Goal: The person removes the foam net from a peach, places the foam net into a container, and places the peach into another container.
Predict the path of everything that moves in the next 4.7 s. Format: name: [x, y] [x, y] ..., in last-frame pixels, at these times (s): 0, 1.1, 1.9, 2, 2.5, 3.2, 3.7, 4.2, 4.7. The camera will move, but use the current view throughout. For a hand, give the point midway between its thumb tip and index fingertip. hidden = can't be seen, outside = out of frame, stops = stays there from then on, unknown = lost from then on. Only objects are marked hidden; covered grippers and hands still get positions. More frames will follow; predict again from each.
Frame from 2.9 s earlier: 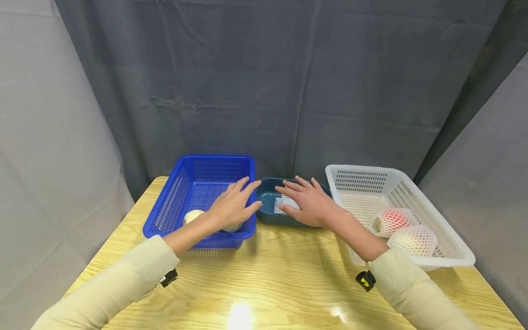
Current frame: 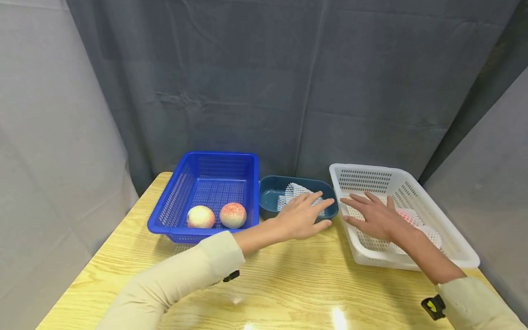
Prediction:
pale yellow peach: [425, 238] [425, 238] [425, 238] [425, 238] [425, 238] [425, 238] [411, 242] stops
white foam net: [427, 237] [427, 237] [427, 237] [427, 237] [427, 237] [427, 237] [409, 241] stops
left hand: [338, 210] [360, 225] [371, 234] [372, 234] [375, 239] [375, 241] unknown
right hand: [348, 208] [365, 211] [375, 219] [377, 219] [384, 224] [404, 239] [410, 244] [403, 244] [402, 244]

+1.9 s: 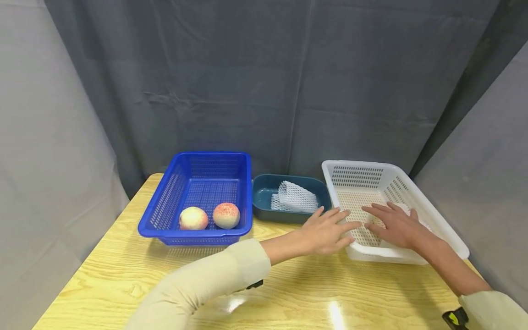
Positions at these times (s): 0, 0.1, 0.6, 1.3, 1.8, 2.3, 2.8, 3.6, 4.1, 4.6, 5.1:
pale yellow peach: [411, 235] [411, 235] [411, 235] [411, 235] [403, 238] [402, 238] [402, 236] [408, 233] [412, 229] [413, 223] [407, 214]
white foam net: [411, 235] [411, 235] [411, 235] [411, 235] [400, 237] [400, 237] [399, 236] [406, 233] [413, 231] [414, 224] [409, 216]
right hand: [367, 215] [369, 215] [377, 220] [396, 234] [401, 238] [395, 239] [394, 238] [400, 233] [403, 228] [403, 221] [397, 214]

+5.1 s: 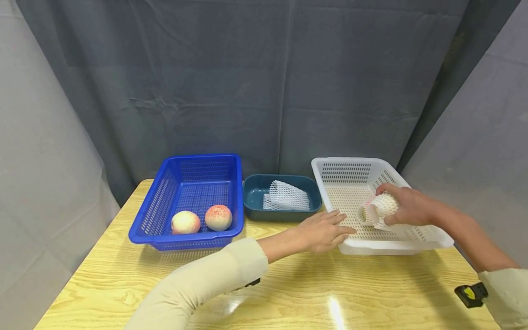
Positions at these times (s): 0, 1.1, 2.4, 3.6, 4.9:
pale yellow peach: [386, 207] [370, 200] [337, 201] [309, 213] [293, 226]
white foam net: [384, 209] [367, 202] [334, 203] [307, 215] [293, 228]
left hand: [356, 232] [338, 210] [307, 201] [292, 206] [295, 220]
right hand: [384, 208] [367, 201] [337, 202] [311, 211] [293, 222]

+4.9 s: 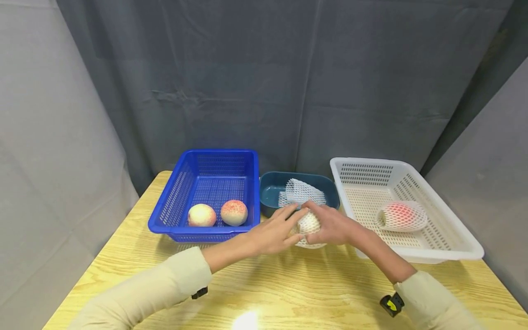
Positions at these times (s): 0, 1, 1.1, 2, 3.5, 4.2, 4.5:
pale yellow peach: [309, 226] [304, 234] [304, 235] [302, 232] [297, 231] stops
white foam net: [309, 228] [304, 236] [304, 236] [302, 233] stops
left hand: [312, 220] [304, 227] [304, 227] unknown

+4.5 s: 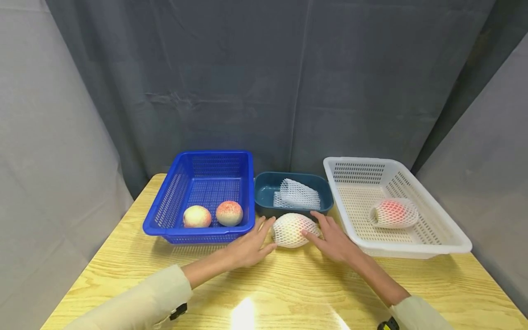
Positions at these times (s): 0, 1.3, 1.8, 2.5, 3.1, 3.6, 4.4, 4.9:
pale yellow peach: [293, 230] [290, 230] [292, 227] [295, 217] [296, 214] [294, 216] [288, 214] [278, 208]
white foam net: [295, 230] [290, 230] [292, 227] [295, 217] [296, 214] [294, 218] [294, 215] [293, 208]
left hand: [283, 228] [290, 224] [294, 221] [296, 209] [288, 209] [295, 217] [293, 217] [288, 205]
right hand: [314, 219] [296, 228] [301, 225] [305, 216] [306, 213] [304, 215] [299, 215] [301, 208]

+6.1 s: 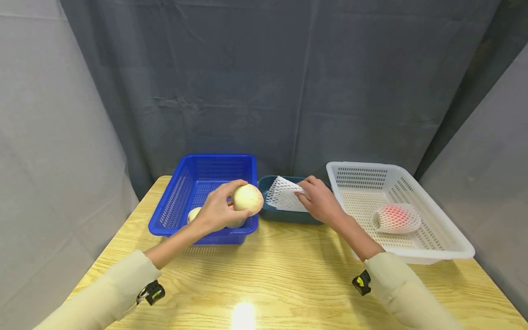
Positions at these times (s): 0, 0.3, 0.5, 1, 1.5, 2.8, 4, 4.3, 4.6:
pale yellow peach: [248, 200] [239, 196] [236, 194] [229, 193] [227, 193] [222, 192] [213, 194] stops
left hand: [258, 198] [249, 195] [247, 193] [240, 192] [237, 193] [233, 190] [224, 192] stops
right hand: [303, 191] [299, 189] [297, 188] [296, 197] [293, 195] [290, 195] [263, 206] [256, 209] [253, 212]

